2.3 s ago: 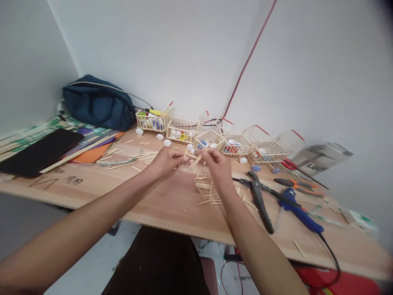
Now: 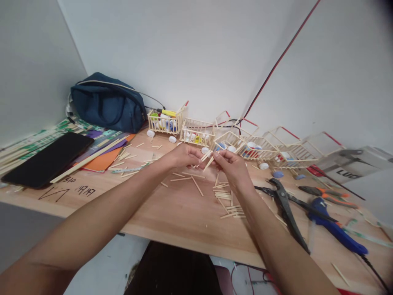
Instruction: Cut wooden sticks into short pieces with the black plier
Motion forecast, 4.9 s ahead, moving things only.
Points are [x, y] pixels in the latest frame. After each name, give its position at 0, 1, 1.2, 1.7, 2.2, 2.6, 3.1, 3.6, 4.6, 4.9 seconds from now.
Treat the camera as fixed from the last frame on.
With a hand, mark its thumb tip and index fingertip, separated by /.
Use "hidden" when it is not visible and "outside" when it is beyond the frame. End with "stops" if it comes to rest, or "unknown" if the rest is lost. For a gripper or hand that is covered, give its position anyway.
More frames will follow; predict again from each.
left hand: [203, 164]/[204, 166] [208, 168]/[207, 168] [204, 169]/[204, 171] [193, 166]/[191, 168] [208, 166]/[203, 172] [209, 169]/[204, 173] [209, 169]/[204, 173] [214, 169]/[208, 174] stops
right hand: [213, 153]/[213, 158] [211, 156]/[210, 161] [212, 156]/[210, 161] [211, 157]/[211, 161] [210, 158]/[210, 162] [210, 158]/[209, 161] [209, 159]/[206, 156] [209, 158]/[207, 156] [215, 157]/[205, 156] [219, 153]/[208, 153]

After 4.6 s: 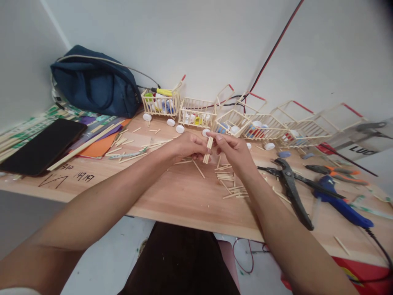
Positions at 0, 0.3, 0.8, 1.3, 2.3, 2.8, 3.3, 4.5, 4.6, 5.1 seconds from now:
bundle of short wooden sticks: [208, 150] [208, 150] [209, 151] [210, 150] [192, 130] [209, 143] [217, 140] [211, 149] [213, 149] [222, 144]
left hand: [213, 153]/[208, 157] [213, 153]/[208, 158] [215, 154]/[211, 158] [212, 152]/[207, 158] [196, 132]/[193, 139] [211, 148]/[204, 155] [193, 165]/[195, 171] [216, 147]/[209, 149] [218, 147]/[213, 152] [220, 155]/[218, 161]
right hand: [216, 136]/[205, 137] [220, 133]/[208, 134] [218, 136]/[209, 136] [209, 142]/[205, 140] [200, 149]/[196, 140] [208, 138]/[205, 143] [226, 129]/[220, 134] [214, 138]/[211, 144] [217, 136]/[215, 142] [227, 132]/[222, 135]

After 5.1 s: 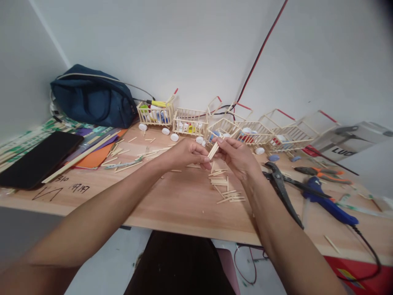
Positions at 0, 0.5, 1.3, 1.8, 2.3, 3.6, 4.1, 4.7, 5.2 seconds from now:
left hand: [212, 162]/[211, 167] [212, 166]/[212, 166] [198, 157]/[197, 165] [182, 159]/[182, 159] [181, 167]/[183, 169] [202, 169]/[203, 167] [208, 167]/[203, 169] [212, 163]/[203, 171] [213, 162]/[205, 171]
right hand: [217, 140]/[214, 142] [217, 140]/[213, 141] [214, 142]/[210, 143] [214, 141]/[210, 142] [213, 141]/[210, 143] [212, 144]/[210, 148] [213, 142]/[212, 148] [209, 144]/[208, 150] [209, 145]/[206, 133]

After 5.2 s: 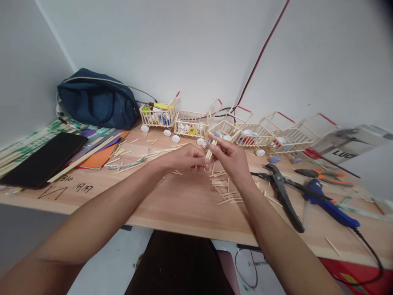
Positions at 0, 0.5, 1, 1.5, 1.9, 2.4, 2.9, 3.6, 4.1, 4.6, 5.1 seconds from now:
bundle of short wooden sticks: [210, 152] [210, 153] [209, 156] [209, 155] [213, 155] [211, 157] [206, 160] [200, 166] [199, 168] [201, 165] [200, 164]
short wooden stick: [159, 176] [159, 176] [159, 176] [159, 176] [159, 176] [159, 176] [174, 172] [197, 166] hidden hidden hidden
left hand: [214, 164]/[206, 172] [214, 165]/[206, 173] [209, 170]/[208, 175] [209, 169]/[205, 175] [180, 154]/[177, 157] [165, 152]/[169, 154] [149, 172]/[150, 176] [203, 164]/[195, 168] [203, 163]/[200, 172] [205, 169]/[202, 175] [205, 170]/[203, 175]
right hand: [209, 146]/[207, 135] [210, 147]/[205, 141] [211, 146]/[206, 141] [210, 146]/[206, 140] [213, 144]/[211, 138] [213, 145]/[210, 141] [207, 149]/[204, 145] [199, 157]/[196, 153] [200, 156]/[197, 155] [201, 155]/[197, 152] [199, 157]/[194, 145]

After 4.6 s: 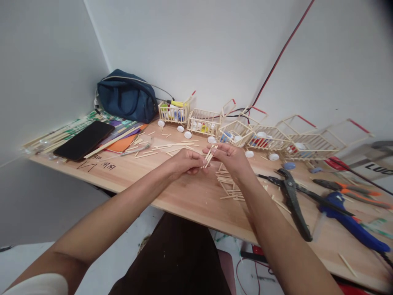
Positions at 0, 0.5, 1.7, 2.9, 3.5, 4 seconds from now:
left hand: [212, 162]/[208, 168] [211, 162]/[209, 168] [211, 165]/[207, 172] [174, 153]/[178, 152] [166, 156]/[170, 159] [168, 156]/[171, 158]
right hand: [209, 148]/[206, 147] [207, 150]/[204, 140] [214, 147]/[205, 148] [219, 142]/[215, 141] stops

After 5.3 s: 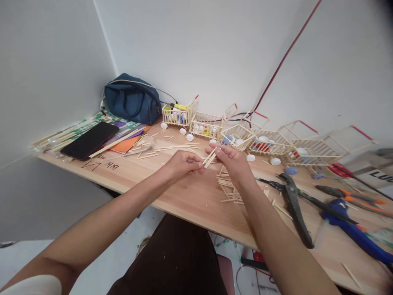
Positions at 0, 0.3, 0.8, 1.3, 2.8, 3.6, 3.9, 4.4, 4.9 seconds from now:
short wooden stick: hidden hidden hidden hidden hidden hidden hidden [169, 154] [205, 159]
left hand: [207, 166]/[205, 166] [208, 167]/[204, 168] [209, 169]/[207, 172] [212, 169]/[211, 176] [207, 163]/[208, 172] [194, 162]/[195, 168] [142, 158]/[146, 159] [163, 161]/[165, 159] [205, 165]/[203, 167]
right hand: [214, 148]/[210, 145] [214, 148]/[209, 147] [213, 150]/[209, 148] [210, 152]/[206, 143] [217, 148]/[212, 149] [219, 146]/[216, 148] [219, 146]/[216, 147] [211, 151]/[208, 151] [210, 151]/[206, 152]

